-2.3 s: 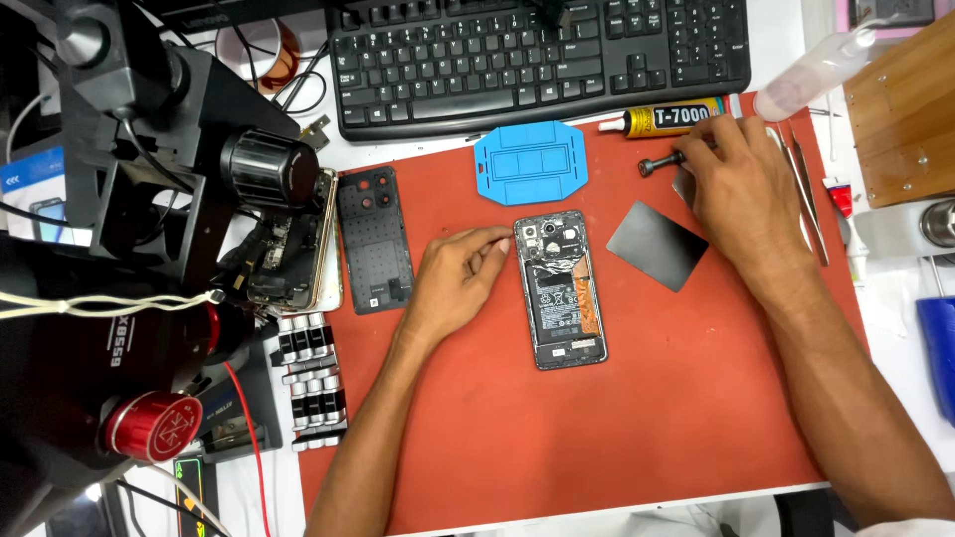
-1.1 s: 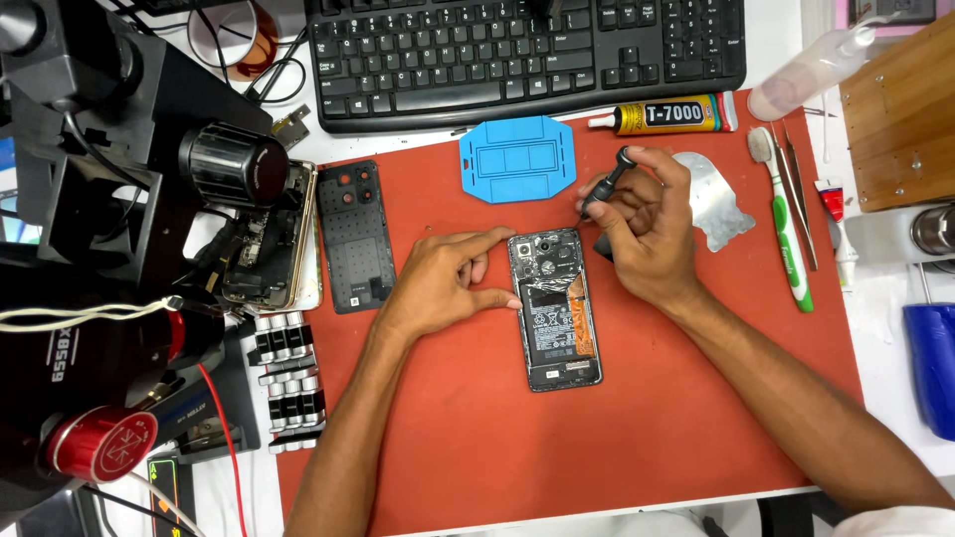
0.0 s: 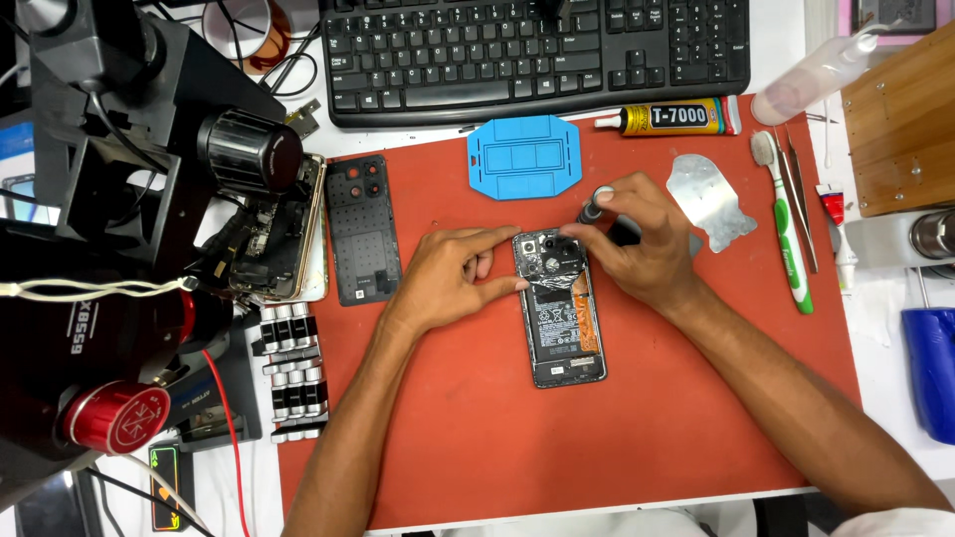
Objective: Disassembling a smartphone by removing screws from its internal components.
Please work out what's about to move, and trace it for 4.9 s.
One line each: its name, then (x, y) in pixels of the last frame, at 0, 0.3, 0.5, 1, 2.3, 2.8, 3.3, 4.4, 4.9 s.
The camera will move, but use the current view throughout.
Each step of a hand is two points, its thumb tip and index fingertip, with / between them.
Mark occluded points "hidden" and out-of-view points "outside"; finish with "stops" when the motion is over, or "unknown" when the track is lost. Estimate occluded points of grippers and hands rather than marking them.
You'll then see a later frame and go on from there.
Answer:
left hand: (518, 295)/(520, 233) (520, 295)/(518, 233) (520, 296)/(518, 234) (520, 288)/(521, 234) (447, 289)/(445, 248) unknown
right hand: (575, 226)/(608, 194) (567, 225)/(593, 196) (574, 219)/(597, 185) (578, 228)/(612, 188) (585, 215)/(615, 174) (589, 205)/(610, 172) (582, 212)/(613, 173) (589, 212)/(608, 175) (591, 213)/(608, 179)

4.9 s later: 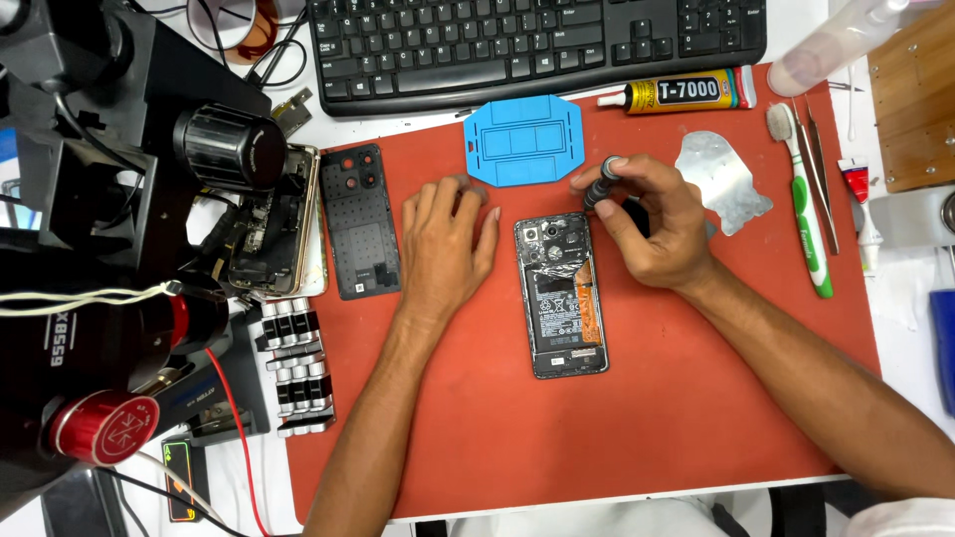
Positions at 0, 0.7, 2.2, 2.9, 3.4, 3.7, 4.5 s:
dark precision screwdriver: (598, 188) (601, 182) (598, 183) (597, 187) (600, 186) (603, 182) (611, 171)
left hand: (495, 211)/(483, 207) (498, 214)/(461, 165) stops
right hand: (595, 202)/(613, 166) (588, 202)/(618, 155) (592, 200)/(615, 153) (581, 214)/(617, 159) (587, 206)/(622, 158) (600, 197)/(630, 144) (608, 184)/(646, 127)

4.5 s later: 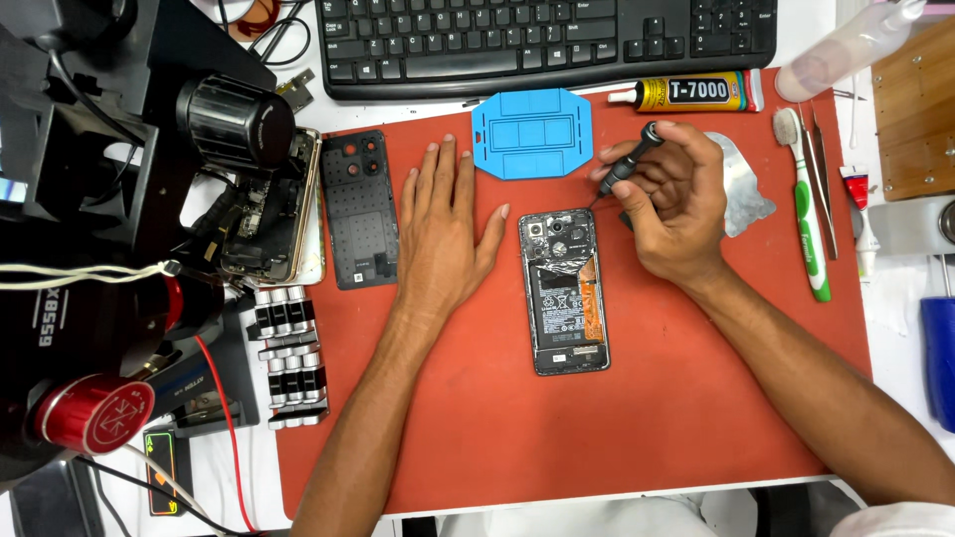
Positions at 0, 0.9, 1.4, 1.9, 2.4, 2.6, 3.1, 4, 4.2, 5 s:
dark precision screwdriver: (622, 167) (602, 99) (621, 127) (606, 170) (594, 182) (590, 195) (590, 190) (590, 196) stops
dark gray square pry card: (648, 213) (648, 213) (648, 213) (648, 213) (648, 213) (680, 204) stops
tiny screw: (589, 207) (540, 133) stops
right hand: (618, 180)/(661, 124) (588, 109)/(618, 88) (608, 139)/(642, 103) (595, 184)/(638, 123) (577, 199)/(610, 147) (565, 209)/(602, 170) (586, 203)/(600, 172) (570, 215)/(602, 176) (581, 208)/(603, 177) (570, 213)/(602, 180)

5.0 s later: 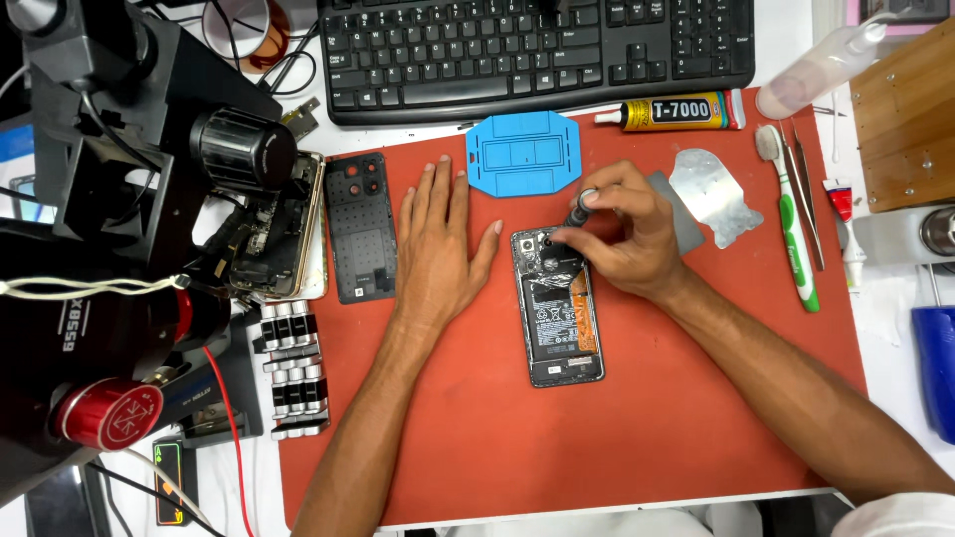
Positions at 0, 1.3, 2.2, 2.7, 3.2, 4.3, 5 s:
dark precision screwdriver: (577, 213) (573, 217) (578, 208) (577, 209) (571, 213) (571, 209) (589, 194)
right hand: (560, 228)/(588, 197) (560, 233)/(580, 196) (569, 228)/(587, 183) (571, 221)/(584, 185) (573, 216)/(570, 193) (569, 224)/(577, 184) (587, 207)/(613, 160)

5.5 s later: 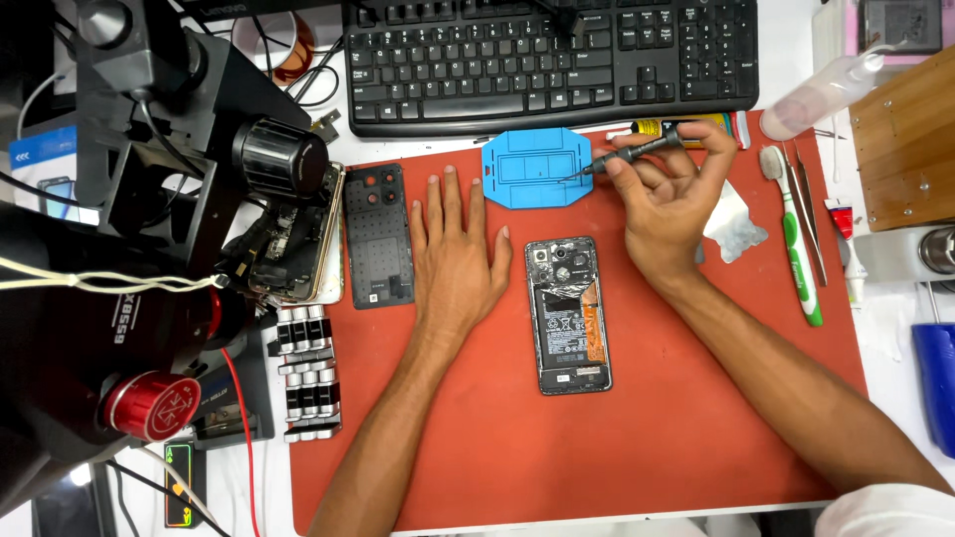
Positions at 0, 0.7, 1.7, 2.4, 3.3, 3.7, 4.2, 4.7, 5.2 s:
dark precision screwdriver: (627, 154) (605, 138) (594, 198) (582, 211) (580, 232) (577, 236) (569, 242) (574, 243) (579, 244)
dark gray square pry card: (683, 228) (683, 228) (679, 215) (670, 215) stops
tiny screw: (561, 180) (538, 166) stops
right hand: (617, 159)/(679, 127) (595, 139)/(655, 113) (598, 202)/(621, 157) (577, 221)/(592, 181) (571, 242)/(586, 216) (578, 243)/(578, 220) (555, 261)/(567, 228) (563, 260)/(586, 231) (568, 263)/(585, 227)

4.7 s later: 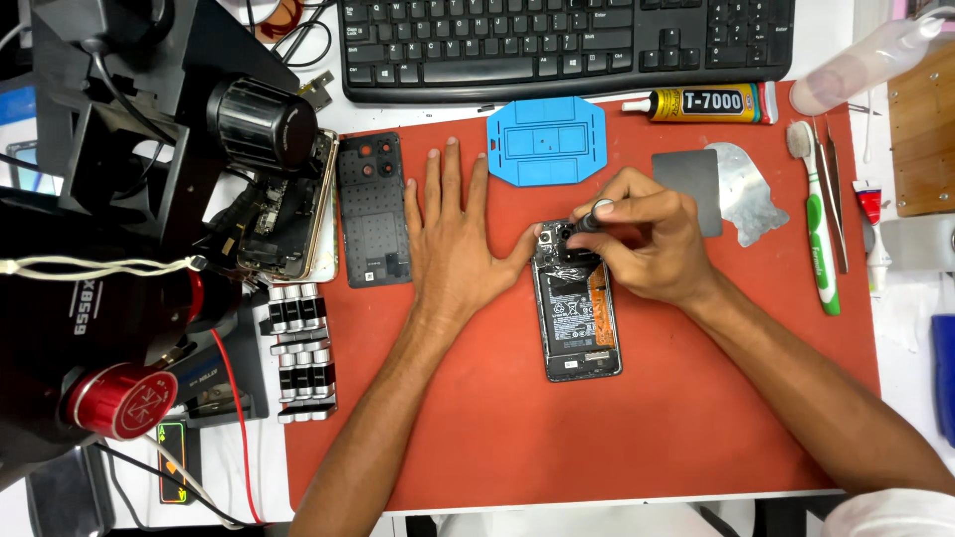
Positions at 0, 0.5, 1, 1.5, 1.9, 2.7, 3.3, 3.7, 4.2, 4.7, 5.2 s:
right hand: (572, 240)/(599, 210) (578, 244)/(598, 206) (583, 236)/(592, 203) (584, 230)/(601, 192) (580, 243)/(598, 199) (583, 232)/(597, 198) (586, 228)/(598, 197) (582, 239)/(599, 198) (588, 232)/(603, 194) (594, 228)/(599, 193) (595, 225)/(600, 194)

